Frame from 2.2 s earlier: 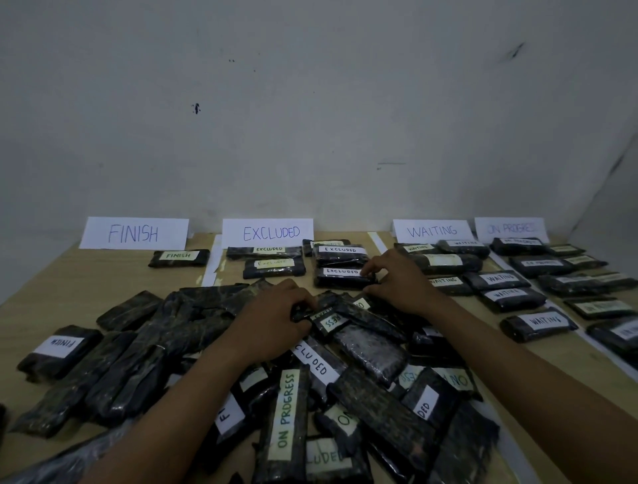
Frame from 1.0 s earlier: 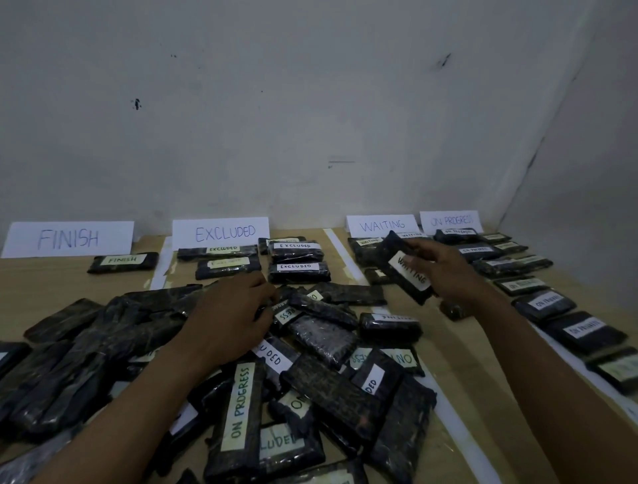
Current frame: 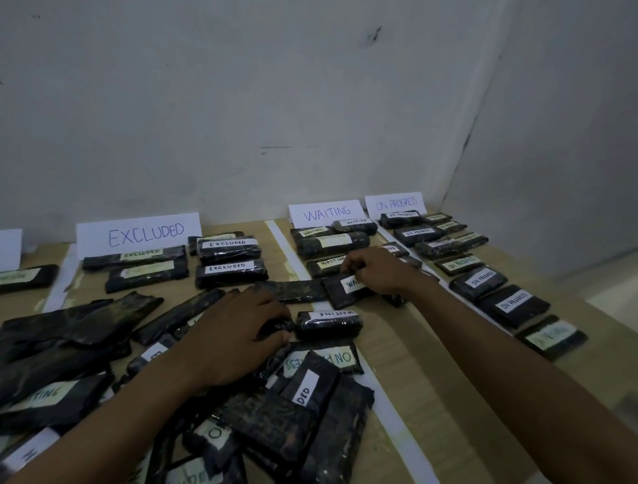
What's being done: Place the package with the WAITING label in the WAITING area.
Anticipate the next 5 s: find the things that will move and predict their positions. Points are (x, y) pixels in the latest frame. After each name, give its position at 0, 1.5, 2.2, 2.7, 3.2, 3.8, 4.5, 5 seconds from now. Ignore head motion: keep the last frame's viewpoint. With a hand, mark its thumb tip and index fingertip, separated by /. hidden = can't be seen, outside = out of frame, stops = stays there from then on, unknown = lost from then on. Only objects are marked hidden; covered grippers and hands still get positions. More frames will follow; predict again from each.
long black package, green WAITING label: (291, 290) (282, 292) (277, 265) (298, 265) (395, 309) (380, 317) (373, 322) (373, 329)
left hand: (289, 330)/(295, 314) (283, 332)/(288, 322) (277, 333)/(284, 324) (278, 332)/(285, 325) (283, 332)/(289, 323) (277, 331)/(289, 307) stops
right hand: (363, 273)/(341, 273) (313, 297)/(294, 276) (299, 245)/(292, 257) (322, 247)/(327, 247) (387, 325)/(396, 308) (364, 322)/(398, 298) (363, 333)/(369, 317) (363, 336)/(370, 321)

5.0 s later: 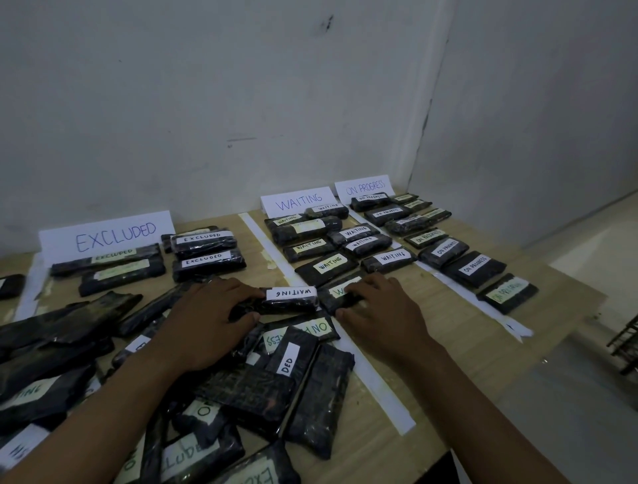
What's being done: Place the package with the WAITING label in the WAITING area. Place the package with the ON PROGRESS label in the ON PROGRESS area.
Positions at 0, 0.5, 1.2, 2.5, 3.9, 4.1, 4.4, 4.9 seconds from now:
small thick black package, white WAITING label: (289, 298) (289, 298) (289, 298) (406, 281) (413, 275) stops
flat black package, green ON PROGRESS label: (298, 332) (298, 332) (298, 332) (298, 332) (336, 264) (377, 245) (458, 211) (470, 213)
left hand: (257, 311)/(268, 289) (257, 309)/(266, 290) (256, 311)/(266, 290) (257, 308)/(261, 300) (267, 304)/(270, 297) (305, 301)/(309, 292) (401, 294)/(403, 296) (466, 332)/(473, 318)
right hand: (341, 308)/(347, 294) (341, 287)/(342, 275) (326, 278)/(313, 270) (394, 275)/(406, 273) (352, 284)/(348, 273) (377, 274)/(390, 212) (455, 228)/(478, 189) (467, 222)/(488, 198)

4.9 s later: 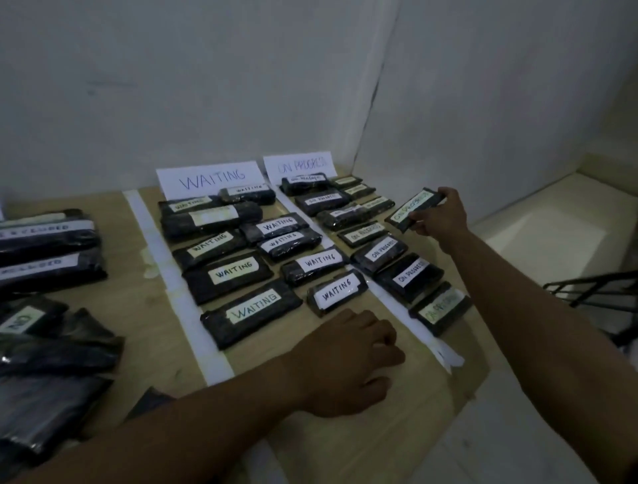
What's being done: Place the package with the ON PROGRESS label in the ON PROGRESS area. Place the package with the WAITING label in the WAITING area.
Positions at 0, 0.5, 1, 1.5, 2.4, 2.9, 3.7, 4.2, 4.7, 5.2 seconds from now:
flat black package, green ON PROGRESS label: (415, 208) (395, 216) (395, 221) stops
wide black package, green WAITING label: (150, 404) (150, 404) (150, 404) (150, 404) (217, 385) (289, 353) (267, 365) stops
mottled black package, yellow WAITING label: outside outside outside outside outside outside outside outside (141, 443) (350, 351)
left hand: (391, 374)/(402, 351) (392, 373)/(403, 348) (390, 365)/(395, 354) (162, 423)/(187, 381) (96, 430)/(121, 405) (96, 433)/(120, 406) (87, 437)/(119, 405) (70, 397)/(91, 390) (81, 406)/(107, 392) (87, 433)/(121, 404)
right hand: (409, 219)/(435, 191) (400, 220)/(400, 215) (389, 220)/(385, 223) (221, 415)/(199, 378) (231, 393)/(232, 407) (310, 344)/(297, 320) (264, 374)/(267, 344) outside (190, 399)/(186, 367) (384, 316)/(388, 301)

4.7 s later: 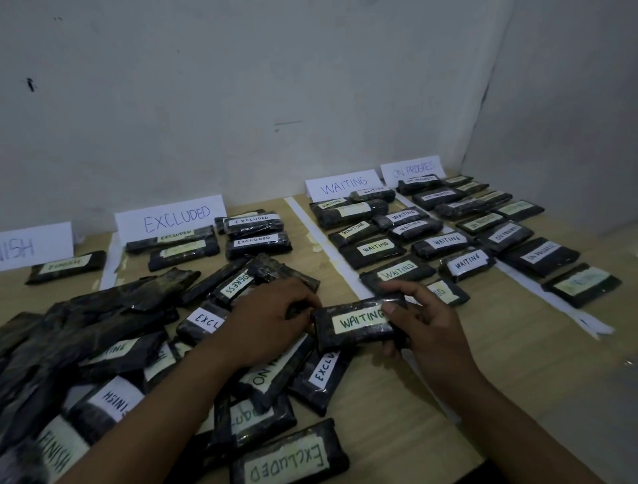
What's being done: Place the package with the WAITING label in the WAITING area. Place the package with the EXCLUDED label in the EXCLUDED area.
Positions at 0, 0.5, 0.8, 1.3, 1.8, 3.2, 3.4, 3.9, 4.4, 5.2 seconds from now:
mottled black package, yellow WAITING label: (361, 320) (494, 288) (500, 281) (488, 292) stops
black package, green EXCLUDED label: (287, 459) (287, 459) (287, 459) (287, 459) (287, 459) (287, 459) (292, 460) (335, 387) (347, 252) (269, 263)
left hand: (311, 308)/(322, 303) (322, 319)/(326, 316) (320, 320)/(323, 316) (319, 321)/(322, 317) (311, 321)/(319, 313) (306, 311)/(313, 301) (306, 312)/(314, 302) (305, 306)/(313, 298) (271, 264)/(275, 260) (252, 299)/(257, 282)
right hand: (381, 305)/(378, 285) (523, 266)/(528, 250) (515, 270)/(533, 254) (483, 291)/(494, 276) (384, 350)/(374, 344) (322, 448)/(308, 383) (309, 477)/(301, 421) (344, 389)/(336, 367) (344, 244)/(326, 232) (278, 256)/(273, 248)

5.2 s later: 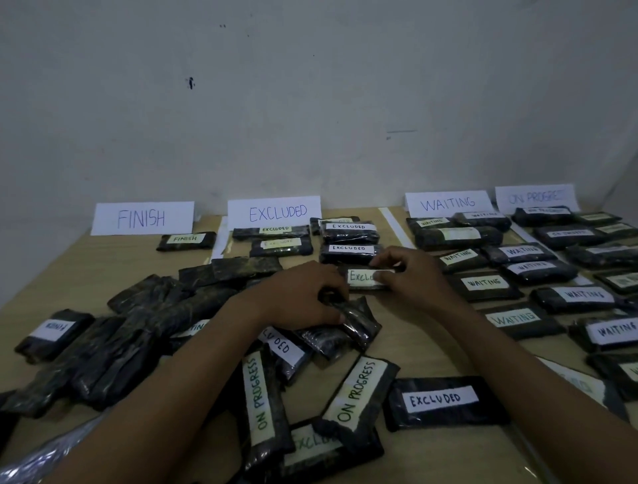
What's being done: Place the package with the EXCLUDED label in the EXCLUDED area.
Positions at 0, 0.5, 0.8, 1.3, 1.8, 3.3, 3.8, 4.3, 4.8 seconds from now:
flat black package, white EXCLUDED label: (444, 401) (444, 401) (444, 401) (444, 401) (441, 406) (393, 299) stops
thick black package, white EXCLUDED label: (351, 253) (352, 254) (351, 252) (361, 257) (361, 257) (361, 257) (361, 257) (356, 255) (373, 255)
left hand: (347, 313)/(352, 295) (339, 310)/(346, 293) (338, 309)/(345, 293) (339, 308)/(347, 292) (354, 317)/(370, 294) (340, 330)/(358, 313) (339, 330)/(359, 313) (338, 323)/(359, 312) (339, 322)/(359, 310)
right hand: (374, 271)/(371, 262) (375, 264)/(371, 241) (377, 258)/(361, 241) (385, 275)/(383, 265) (447, 433)/(423, 378) (398, 309)/(391, 290) (422, 288)/(407, 267) (359, 251)/(349, 245) (366, 235)/(359, 223)

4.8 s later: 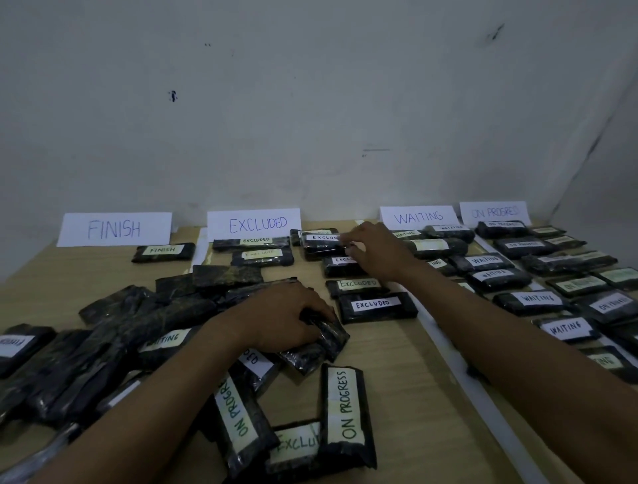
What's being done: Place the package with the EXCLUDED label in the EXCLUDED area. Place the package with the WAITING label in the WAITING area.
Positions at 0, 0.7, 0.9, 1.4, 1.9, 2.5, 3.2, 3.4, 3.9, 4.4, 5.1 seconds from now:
wide black package, green WAITING label: (539, 382) (539, 382) (539, 382) (539, 382) (539, 382) (539, 382) (539, 382) (539, 382) (530, 366) (530, 377) (530, 377)
mottled black package, yellow WAITING label: (605, 363) (605, 363) (605, 363) (605, 363) (605, 363) (605, 363) (605, 363) (605, 363) (587, 370) (604, 377) (604, 377)
black package, yellow-green ON PROGRESS label: (345, 410) (345, 410) (345, 410) (341, 414) (563, 292) outside outside outside outside outside hidden
glossy black package, green EXCLUDED label: (304, 447) (304, 447) (304, 447) (304, 447) (304, 447) (304, 447) (304, 447) (304, 447) (304, 447) (304, 447) (401, 381)
shiny thick black package, white EXCLUDED label: (326, 242) (341, 242) stops
left hand: (322, 328)/(341, 316) (323, 329)/(342, 317) (324, 329)/(341, 318) (325, 327)/(341, 315) (458, 331)/(478, 322) (618, 376)/(636, 365) (613, 348)/(622, 351) (592, 349)/(589, 346) (541, 392)/(526, 345) (380, 356)/(382, 338) (271, 373)/(275, 364)
right hand: (346, 246)/(339, 234) (350, 263)/(342, 259) (362, 323)/(348, 322) (368, 419)/(334, 397) (574, 303)/(580, 279) outside outside outside/(615, 320) (614, 379)/(579, 351) (410, 404)/(387, 388) (416, 399)/(394, 366)

